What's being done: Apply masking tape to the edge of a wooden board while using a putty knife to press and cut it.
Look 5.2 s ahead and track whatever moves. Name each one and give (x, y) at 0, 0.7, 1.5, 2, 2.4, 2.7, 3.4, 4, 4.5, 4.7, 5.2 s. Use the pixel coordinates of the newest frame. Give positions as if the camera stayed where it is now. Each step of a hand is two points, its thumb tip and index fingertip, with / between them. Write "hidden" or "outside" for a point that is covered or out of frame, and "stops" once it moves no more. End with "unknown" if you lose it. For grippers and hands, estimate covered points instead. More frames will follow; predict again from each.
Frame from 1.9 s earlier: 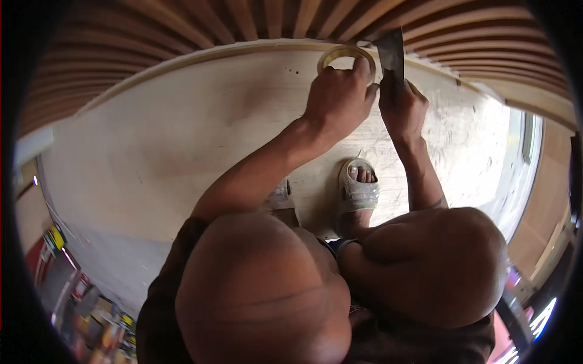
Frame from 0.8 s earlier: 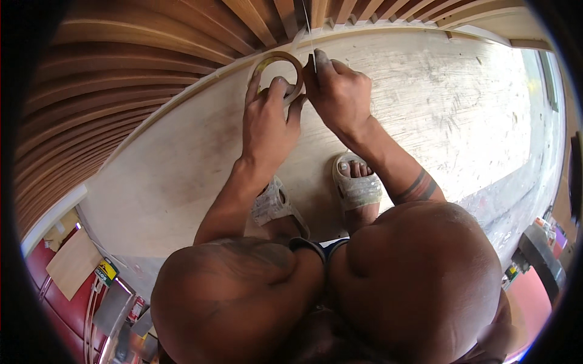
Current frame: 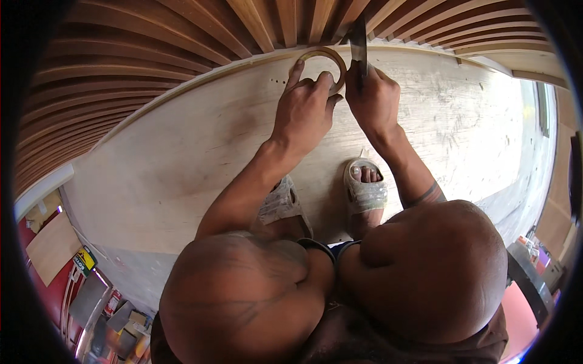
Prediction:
roll of masking tape: (320, 72) (316, 73) (324, 82) (314, 77) (315, 78) (314, 77) (309, 79) (310, 75) (313, 74) stops
metal putty knife: (359, 53) (343, 53) (348, 54) (341, 47) (335, 53) (346, 52) (335, 49) (334, 46) (340, 54) (348, 60) (336, 48)
left hand: (329, 97)/(328, 87) (335, 96)/(326, 85) (341, 105)/(333, 91) (334, 94)/(320, 84) (331, 94)/(316, 84) (331, 93)/(317, 81) (327, 92)/(315, 84) (326, 91)/(314, 80) (332, 90)/(318, 78) stops
right hand: (349, 69)/(356, 60) (343, 74)/(348, 57) (349, 75)/(354, 54) (345, 73)/(350, 52) (340, 79)/(345, 52) (349, 77)/(353, 56) (339, 78)/(341, 56) (328, 77)/(342, 53) (343, 77)/(347, 57) (348, 72)/(352, 54) (338, 75)/(343, 51)

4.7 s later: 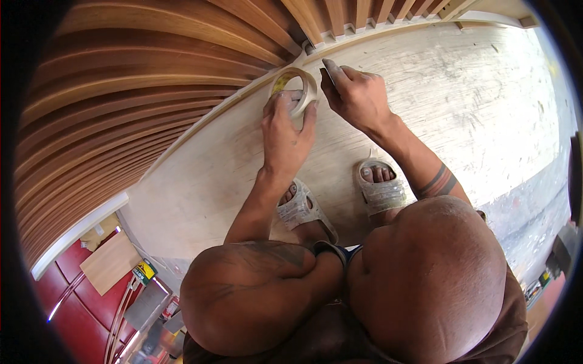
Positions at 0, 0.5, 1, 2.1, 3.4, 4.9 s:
roll of masking tape: (293, 93) (295, 91) (296, 91) (287, 89) (288, 91) (312, 97)
metal putty knife: (322, 67) (307, 60) (315, 57) (337, 79) (334, 73) (319, 61)
left hand: (313, 104)/(300, 96) (317, 104)/(303, 95) (317, 103)/(303, 94) (305, 105)/(291, 93) (315, 93)/(301, 93) (338, 100)/(323, 99)
right hand: (327, 79)/(324, 61) (319, 84)/(314, 60) (324, 80)/(323, 64) (343, 97)/(339, 77) (345, 94)/(341, 79) (333, 85)/(327, 66)

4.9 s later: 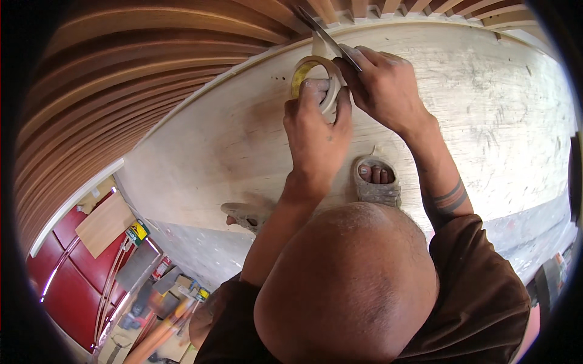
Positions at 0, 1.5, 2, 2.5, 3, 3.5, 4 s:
roll of masking tape: (316, 84) (248, 88) (234, 110) (226, 100) (220, 100) (219, 101) (221, 112)
metal putty knife: (330, 42) (361, 31) (379, 23) (367, 32) (356, 43) (374, 38) (361, 40)
left hand: (346, 91)/(328, 87) (271, 84)/(253, 91) (253, 100)/(240, 104) (231, 85)/(230, 98) (235, 79)/(233, 99) (233, 77)/(233, 98) (234, 93)/(229, 105)
right hand: (343, 72)/(339, 50) (358, 50)/(372, 59) (376, 39)/(394, 57) (362, 50)/(368, 53) (357, 64)/(358, 65) (369, 56)/(375, 58) (363, 59)/(365, 59)

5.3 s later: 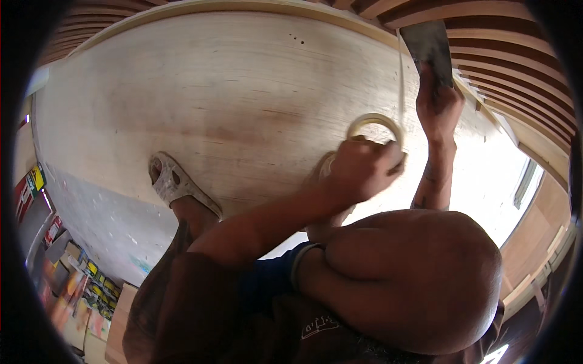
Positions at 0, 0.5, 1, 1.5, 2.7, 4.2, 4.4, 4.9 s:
roll of masking tape: (374, 138) (245, 82) (225, 22) (225, 22) (231, 24) (243, 48) (284, 53) (321, 55)
metal putty knife: (430, 57) (422, 54) (417, 59) (419, 56) (421, 65) (397, 49) (392, 44) (399, 54)
left hand: (406, 158)/(386, 160) (278, 75)/(262, 83) (259, 15)/(239, 31) (261, 16)/(238, 31) (261, 10)/(239, 26) (283, 38)/(262, 52) (320, 54)/(297, 62) (358, 79)/(328, 81)
right hand: (421, 67)/(423, 74) (414, 67)/(414, 73) (407, 71)/(408, 77) (407, 70)/(408, 73) (411, 78)/(409, 84) (382, 59)/(383, 74) (376, 55)/(376, 69) (386, 65)/(387, 84)

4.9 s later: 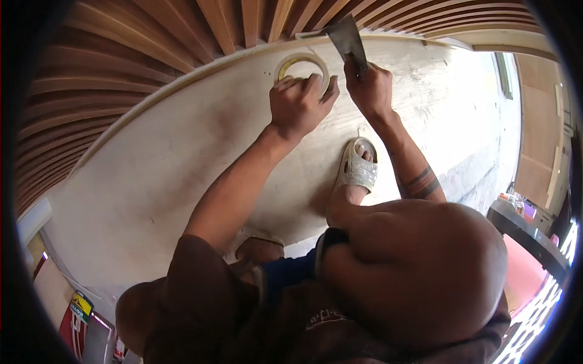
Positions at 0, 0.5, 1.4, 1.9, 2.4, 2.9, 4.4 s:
roll of masking tape: (302, 76) (303, 97) (293, 98) (285, 95) (272, 93) (288, 94) (254, 81)
metal putty knife: (350, 45) (345, 42) (338, 53) (324, 42) (329, 40) (316, 39) (341, 60)
left hand: (335, 80)/(317, 92) (330, 104)/(315, 113) (319, 104)/(306, 110) (308, 102)/(297, 108) (298, 98)/(285, 105) (312, 103)/(301, 106) (275, 74)/(265, 86)
right hand: (346, 59)/(354, 72) (339, 57)/(345, 67) (335, 68)/(339, 73) (317, 58)/(323, 66) (324, 53)/(329, 63) (313, 59)/(319, 61) (346, 75)/(349, 79)

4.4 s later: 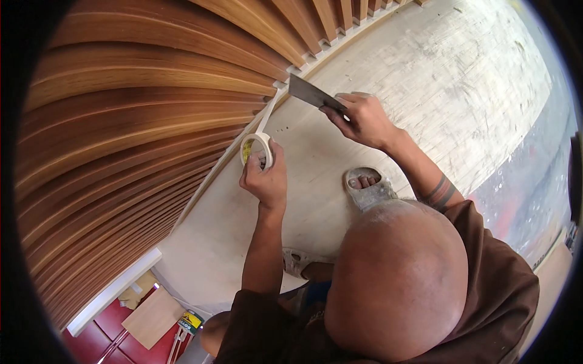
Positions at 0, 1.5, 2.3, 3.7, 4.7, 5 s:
roll of masking tape: (257, 154) (261, 155) (262, 157) (297, 149) (319, 109) (316, 117)
metal putty knife: (317, 96) (301, 94) (311, 100) (304, 109) (304, 86) (299, 89)
left hand: (272, 138)/(268, 153) (277, 139)/(273, 157) (277, 142)/(273, 158) (321, 145)/(311, 155) (347, 122)/(342, 126) (346, 129)/(338, 133)
right hand: (329, 109)/(336, 108) (312, 106)/(315, 99) (323, 113)/(321, 103) (318, 118)/(308, 101) (323, 104)/(320, 97) (313, 105)/(315, 101)

